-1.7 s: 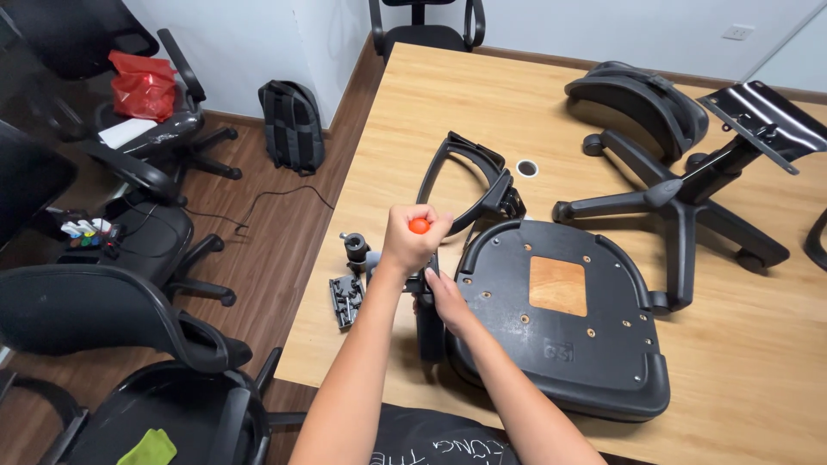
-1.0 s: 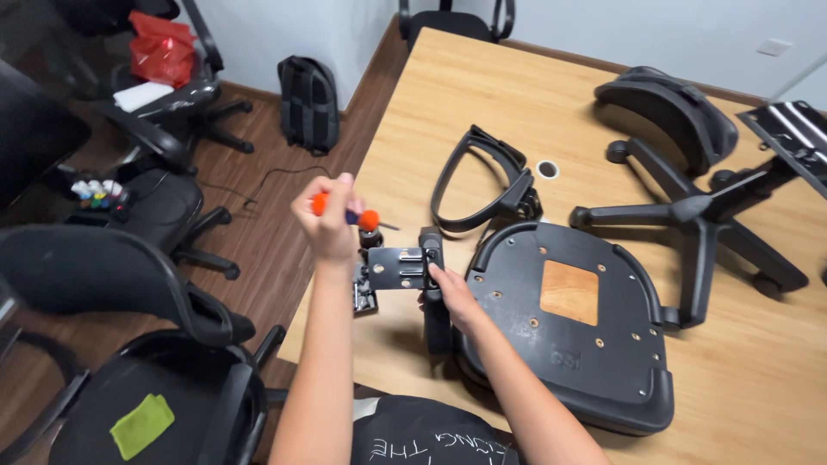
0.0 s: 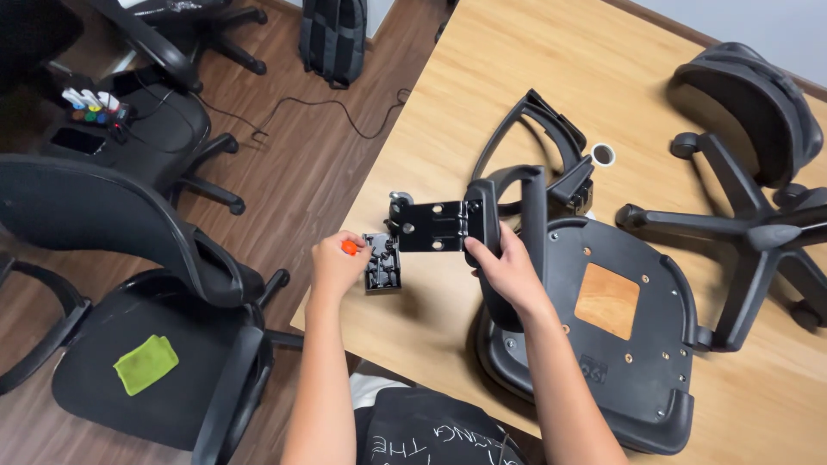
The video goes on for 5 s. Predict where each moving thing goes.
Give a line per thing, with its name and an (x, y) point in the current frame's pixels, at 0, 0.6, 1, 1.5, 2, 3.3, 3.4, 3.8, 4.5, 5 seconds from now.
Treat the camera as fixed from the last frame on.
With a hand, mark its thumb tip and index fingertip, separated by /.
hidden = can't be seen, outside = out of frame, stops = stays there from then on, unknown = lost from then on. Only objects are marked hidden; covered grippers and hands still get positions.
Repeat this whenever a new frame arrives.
orange-handled screwdriver: (349, 248) (338, 293) (345, 286) (353, 283) (356, 282) (354, 275) (357, 269) (338, 279) (343, 282) (337, 274)
black armrest with metal mounting plate: (498, 245) (505, 236) (506, 238) (508, 241) stops
left hand: (368, 245)/(361, 246) (363, 278)/(365, 271) (373, 264)/(369, 251) (381, 260)/(382, 253) (389, 254)/(380, 242) (373, 259)/(370, 256) (377, 260)/(371, 254) (359, 263)/(365, 246) (373, 265)/(372, 247) (375, 260)/(374, 241)
right hand: (467, 239)/(469, 229) (465, 245)/(474, 233) (465, 247)/(476, 232) (468, 252)/(478, 237) (469, 254)/(480, 237) stops

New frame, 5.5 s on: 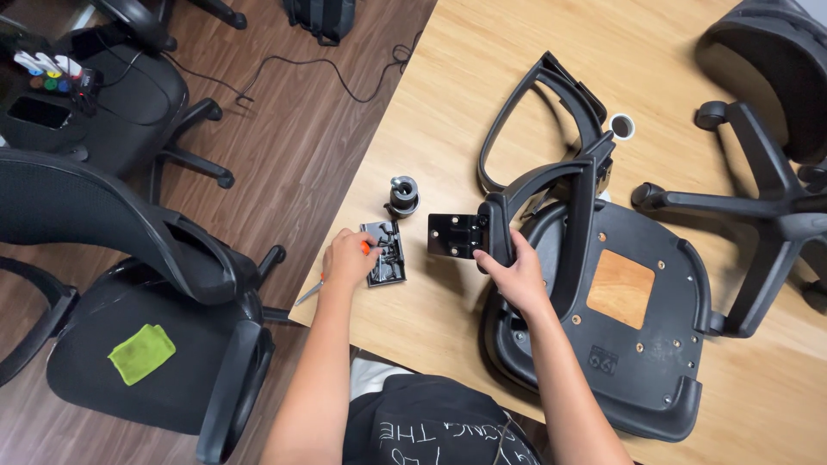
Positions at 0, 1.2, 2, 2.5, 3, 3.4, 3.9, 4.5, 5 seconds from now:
orange-handled screwdriver: (333, 271) (335, 294) (332, 287) (334, 288) (338, 288) (373, 265) (461, 277) (476, 278) (465, 276)
black armrest with metal mounting plate: (519, 235) (520, 234) (519, 238) (528, 240) (527, 246) (538, 255) (548, 261) (506, 265) (492, 283)
small black screw: hidden hidden hidden hidden hidden hidden (501, 256) (517, 264) hidden
left hand: (378, 248)/(373, 242) (367, 280)/(371, 253) (370, 264)/(373, 258) (365, 266)/(366, 257) (372, 265)/(368, 254) (387, 254)/(385, 243) (504, 259)/(504, 240) (517, 271)/(514, 257) (508, 271)/(504, 263)
right hand: (477, 254)/(490, 233) (476, 253)/(489, 231) (477, 257)/(490, 231) (487, 254)/(495, 237) (491, 264)/(499, 240) (510, 280)/(517, 242) (545, 289)/(539, 236) (502, 275)/(493, 237) (487, 277)/(476, 246)

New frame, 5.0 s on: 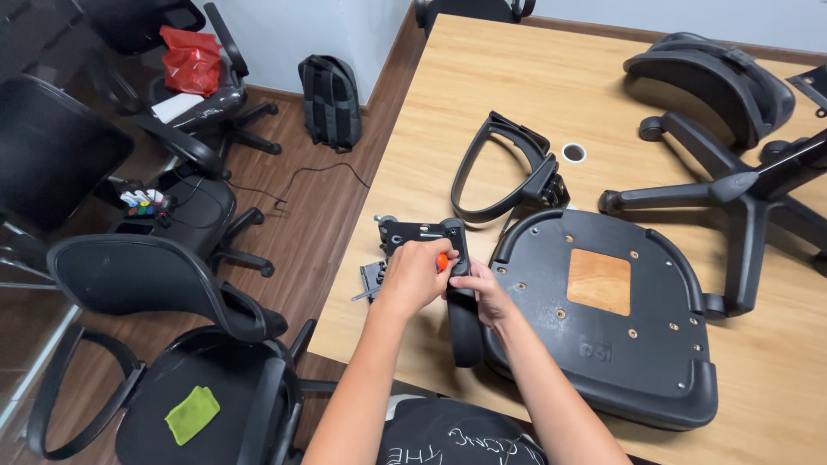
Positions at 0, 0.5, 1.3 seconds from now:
orange-handled screwdriver: (420, 271) (404, 277) (423, 265)
right hand: (453, 280)/(443, 259) (464, 262)/(449, 252) (462, 247)/(446, 259)

